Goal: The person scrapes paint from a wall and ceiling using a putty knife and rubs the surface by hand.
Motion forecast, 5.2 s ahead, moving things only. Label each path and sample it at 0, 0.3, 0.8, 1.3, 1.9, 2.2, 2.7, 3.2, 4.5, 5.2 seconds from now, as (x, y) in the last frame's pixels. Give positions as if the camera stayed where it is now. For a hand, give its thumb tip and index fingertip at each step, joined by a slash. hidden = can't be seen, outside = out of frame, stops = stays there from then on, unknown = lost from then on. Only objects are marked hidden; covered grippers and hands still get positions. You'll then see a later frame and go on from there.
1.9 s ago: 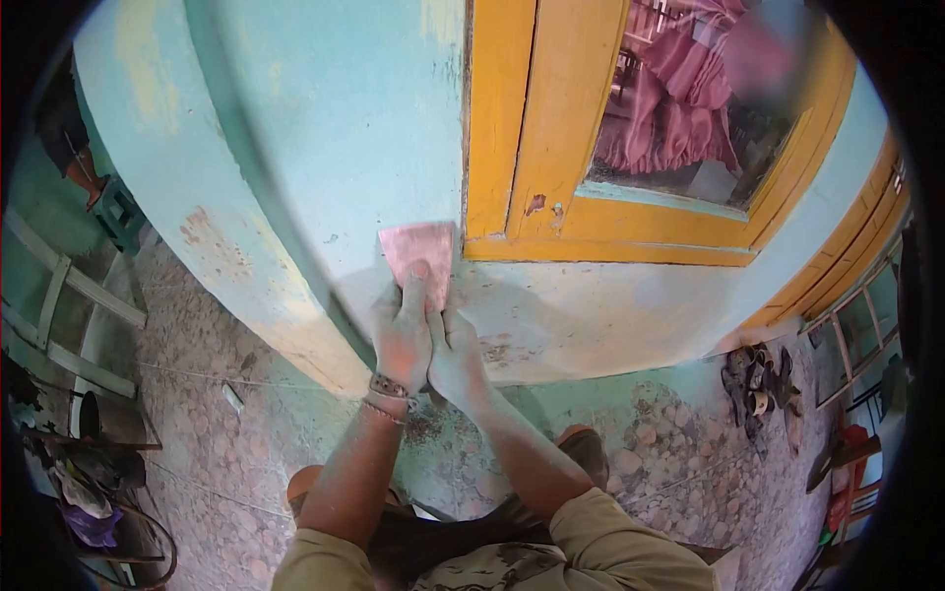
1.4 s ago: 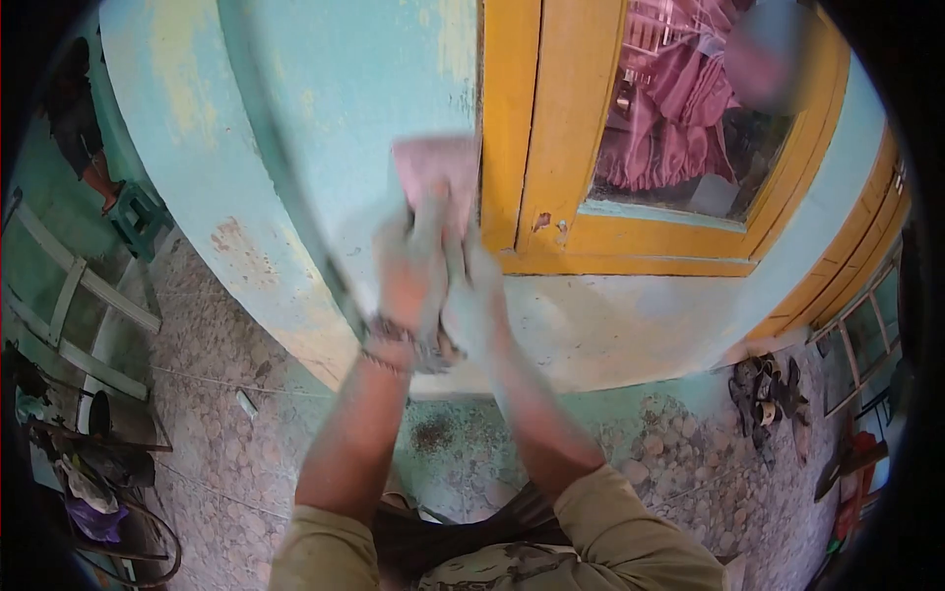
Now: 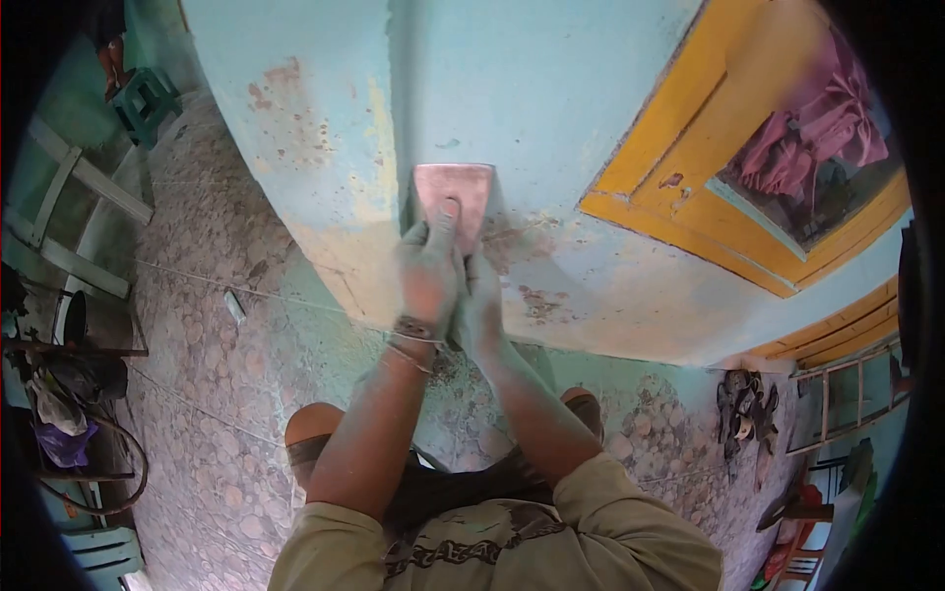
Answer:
putty knife with sandpaper wrapped over its blade: (453, 210) (450, 203) (490, 383) (532, 333) (569, 349) (552, 347) (500, 351) (394, 307) (410, 298) (415, 313)
left hand: (446, 198)/(452, 207) (456, 235)/(455, 232) (475, 356)/(469, 368) (493, 322)/(486, 327) (490, 325)/(487, 323) (502, 369)/(495, 372) (404, 337)/(418, 318) (399, 303)/(410, 291) (427, 332)/(424, 344) (412, 333)/(402, 339)
right hand: (458, 232)/(445, 237) (461, 256)/(450, 253) (484, 381)/(480, 385) (523, 336)/(526, 328) (570, 339)/(565, 342) (538, 341)/(540, 349) (483, 353)/(483, 354) (386, 360)/(403, 336) (398, 349)/(409, 325) (391, 349)/(403, 325)

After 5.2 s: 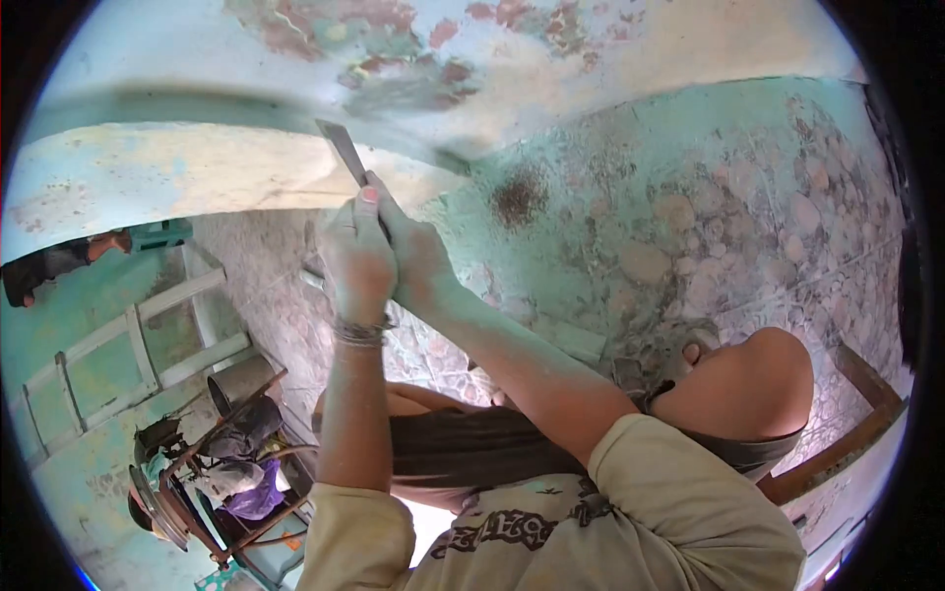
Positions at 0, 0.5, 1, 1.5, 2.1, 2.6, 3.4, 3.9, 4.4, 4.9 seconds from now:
putty knife with sandpaper wrapped over its blade: (353, 165) (319, 154) (372, 158) (363, 163) (371, 156) (428, 174) (432, 182) (448, 180) (397, 146) (334, 156)
left hand: (360, 195)/(367, 209) (360, 180)/(370, 204) (387, 186)/(388, 204) (396, 197)/(390, 205) (411, 194)/(406, 205) (439, 204)/(431, 214) (446, 205)/(439, 217) (437, 179)/(459, 177) (416, 163)/(430, 149) (396, 208)/(411, 201)
right hand: (351, 234)/(359, 191) (351, 227)/(359, 179) (367, 229)/(385, 168) (374, 239)/(389, 176) (395, 243)/(412, 181) (417, 235)/(437, 181) (426, 234)/(446, 191) (446, 197)/(453, 203) (331, 125)/(355, 126) (262, 145)/(285, 164)

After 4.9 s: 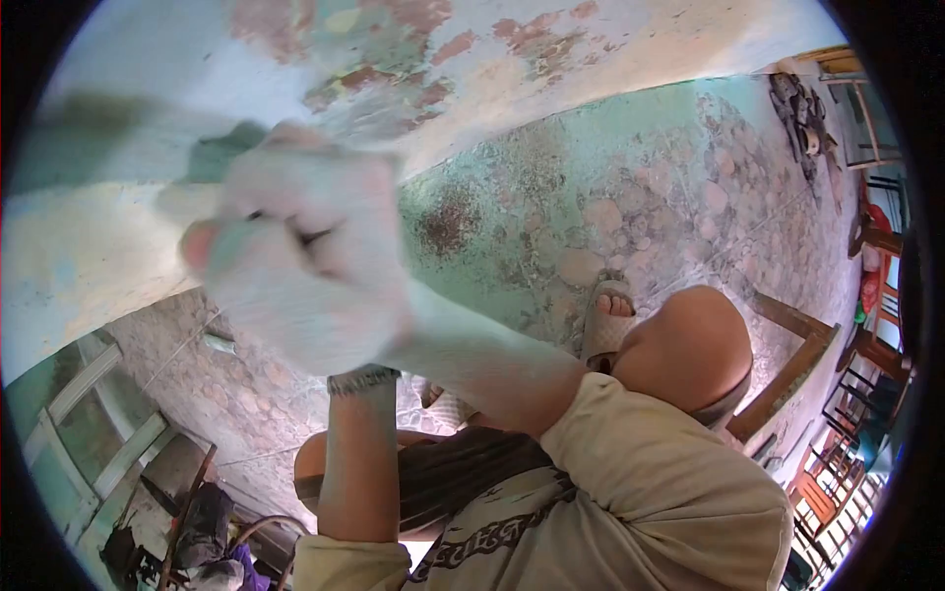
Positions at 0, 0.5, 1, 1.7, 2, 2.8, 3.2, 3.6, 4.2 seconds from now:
putty knife with sandpaper wrapped over its blade: (288, 214) (346, 207) (363, 194) (395, 179) (398, 188) (416, 205) (408, 212) (414, 201) (402, 206)
left hand: (348, 264)/(362, 252) (347, 273)/(345, 269) (384, 231)/(373, 225) (363, 255)/(333, 251) (355, 251)/(336, 250) (380, 229)/(366, 237) (386, 235)/(371, 249) (381, 226)/(375, 228) (383, 223)/(382, 218)
right hand: (226, 225)/(272, 258) (314, 173)/(339, 211) (377, 179)/(389, 163) (379, 194)/(381, 195) (379, 197)/(382, 196) (396, 213)/(395, 208) (400, 213)/(393, 191) (399, 203)/(394, 184) (405, 210)/(398, 200)

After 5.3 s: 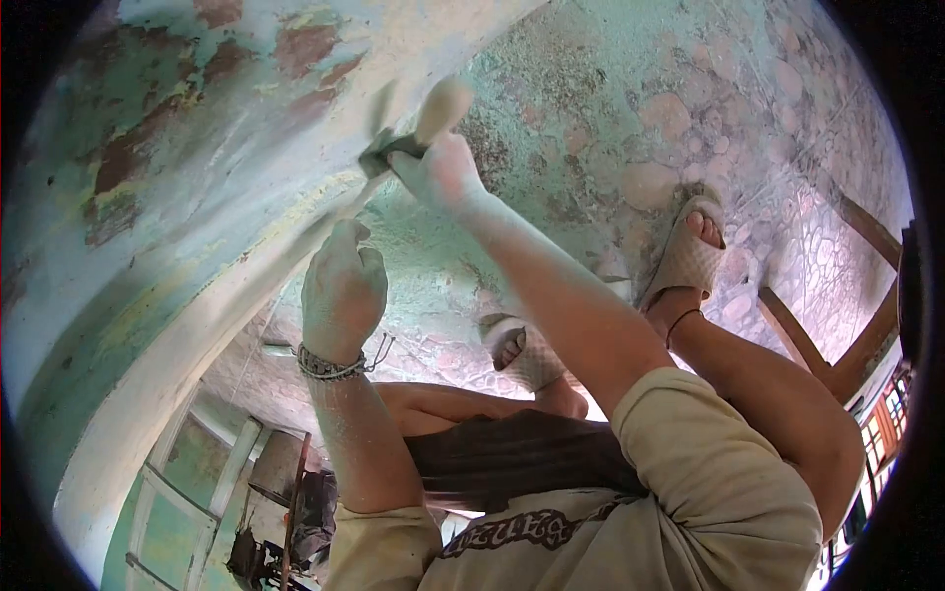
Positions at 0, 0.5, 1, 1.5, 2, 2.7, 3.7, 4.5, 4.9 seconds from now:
putty knife with sandpaper wrapped over its blade: (416, 142) (423, 135) (419, 140) (358, 168) (285, 223) (182, 499) (289, 253) (263, 264) (230, 293)
left hand: (364, 246)/(361, 229) (368, 240)/(368, 220) (364, 245)/(363, 227) (374, 249)/(373, 240) (452, 341)/(449, 337) (208, 546)/(211, 497) (286, 258)/(293, 239) (268, 267)/(243, 230) (216, 301)/(208, 259)
right hand: (400, 156)/(402, 154) (402, 151)/(409, 152) (397, 158)/(402, 158) (327, 189)/(336, 186) (215, 274)/(221, 239) (153, 551)/(107, 484) (283, 230)/(302, 229) (261, 244)/(265, 214) (232, 290)/(237, 253)

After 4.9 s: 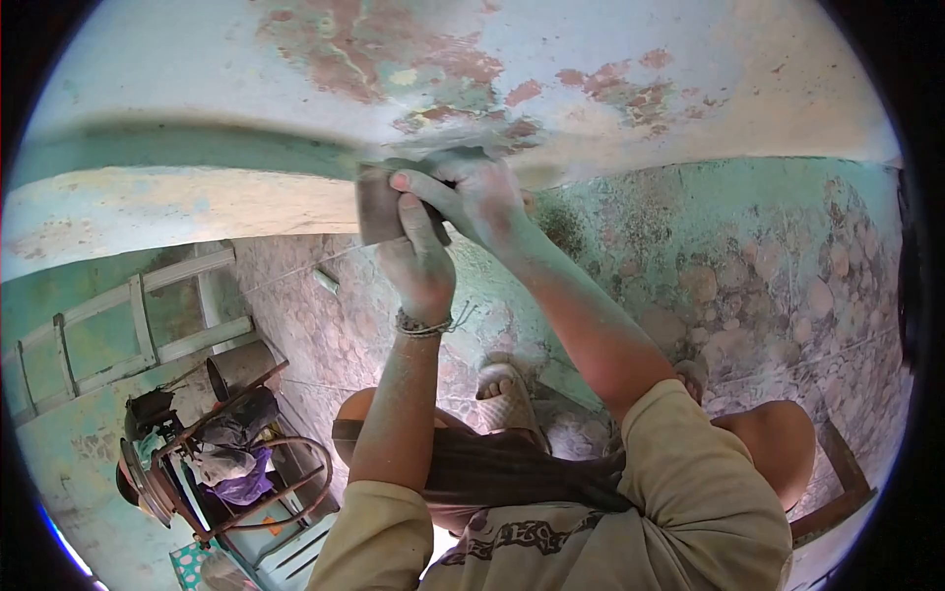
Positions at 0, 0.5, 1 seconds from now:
putty knife with sandpaper wrapped over its blade: (413, 199) (412, 201) (380, 195)
left hand: (416, 195)/(420, 177) (405, 200)/(412, 187) (374, 193)/(397, 208)
right hand: (415, 199)/(423, 187) (397, 183)/(425, 199) (363, 179)/(398, 198)

